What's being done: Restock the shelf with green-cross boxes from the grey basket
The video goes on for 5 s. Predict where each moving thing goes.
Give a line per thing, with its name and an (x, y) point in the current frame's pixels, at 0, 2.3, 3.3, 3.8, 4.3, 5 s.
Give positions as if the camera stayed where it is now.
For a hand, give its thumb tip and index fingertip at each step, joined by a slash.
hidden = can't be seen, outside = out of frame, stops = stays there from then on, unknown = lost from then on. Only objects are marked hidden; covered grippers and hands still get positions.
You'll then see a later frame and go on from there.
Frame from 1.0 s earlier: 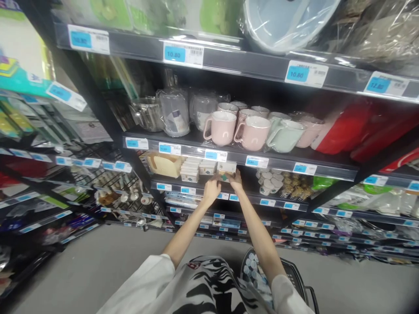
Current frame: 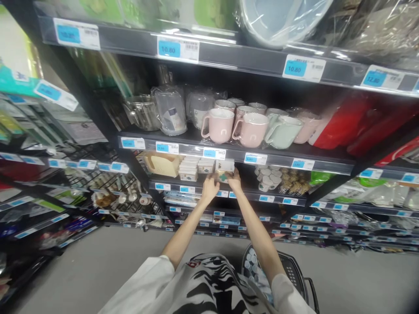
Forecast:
left hand: (217, 182)/(218, 174) (207, 258)/(209, 258) (203, 264)/(203, 265) (236, 285)/(227, 278) (237, 294)/(236, 272) (234, 288)/(234, 268)
right hand: (226, 173)/(231, 166) (232, 278)/(232, 273) (253, 301)/(253, 299) (288, 277)/(287, 280) unknown

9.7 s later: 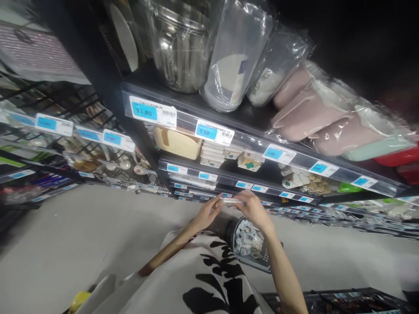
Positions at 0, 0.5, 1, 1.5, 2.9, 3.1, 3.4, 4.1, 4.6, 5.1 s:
small box with green cross: (232, 201) (245, 158) hidden hidden hidden hidden hidden hidden hidden hidden
left hand: (221, 207)/(223, 194) (218, 217)/(225, 214) (218, 225)/(224, 224) (228, 204)/(236, 203) (229, 169)/(228, 153) (227, 163)/(227, 149) (226, 160)/(226, 147) (226, 162)/(228, 149) (225, 163)/(229, 151) (222, 162)/(229, 152)
right hand: (233, 202)/(231, 199) (239, 160)/(236, 157) (236, 155)/(235, 151) unknown

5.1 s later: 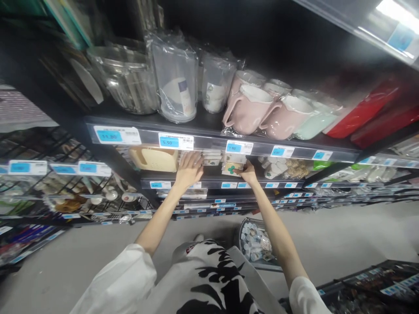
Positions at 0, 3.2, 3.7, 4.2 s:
right hand: (232, 170)/(239, 161) (258, 274)/(256, 273) (276, 251)/(276, 251) (279, 248)/(276, 244)

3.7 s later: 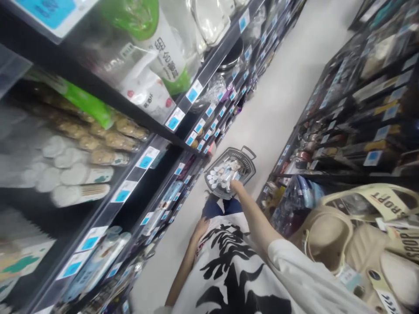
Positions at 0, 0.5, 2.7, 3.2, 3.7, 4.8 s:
small box with green cross: hidden hidden (216, 190) (186, 225) (118, 300) outside
left hand: (209, 220)/(207, 217) (221, 207)/(214, 206) unknown
right hand: (227, 188)/(229, 185) (234, 176)/(232, 172) (220, 191)/(218, 192) (179, 222)/(179, 217) (127, 298)/(139, 286) outside

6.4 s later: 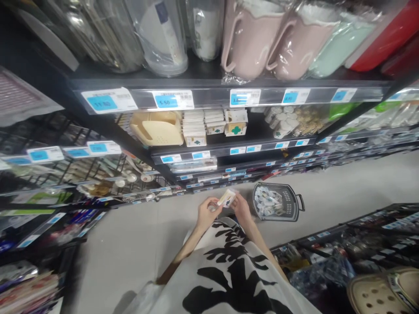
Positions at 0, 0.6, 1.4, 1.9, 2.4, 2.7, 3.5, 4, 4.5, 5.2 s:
small box with green cross: (227, 199) (226, 197) (223, 138) (222, 133) (220, 132) stops
left hand: (223, 205)/(220, 202) (221, 205)/(223, 203) (216, 210)/(223, 204) (216, 215)/(223, 211) (216, 213)/(224, 210) (216, 212)/(223, 209) (214, 210)/(222, 207) (212, 210)/(220, 208) (215, 211)/(221, 211) (236, 213)/(239, 215)
right hand: (236, 192)/(232, 193) (232, 194)/(229, 191) (224, 135)/(230, 138) (224, 131)/(229, 135) (223, 132)/(223, 127) (220, 136)/(216, 127) (220, 135)/(216, 125) (220, 137)/(218, 126) (237, 189)/(236, 193) (252, 218)/(249, 214)

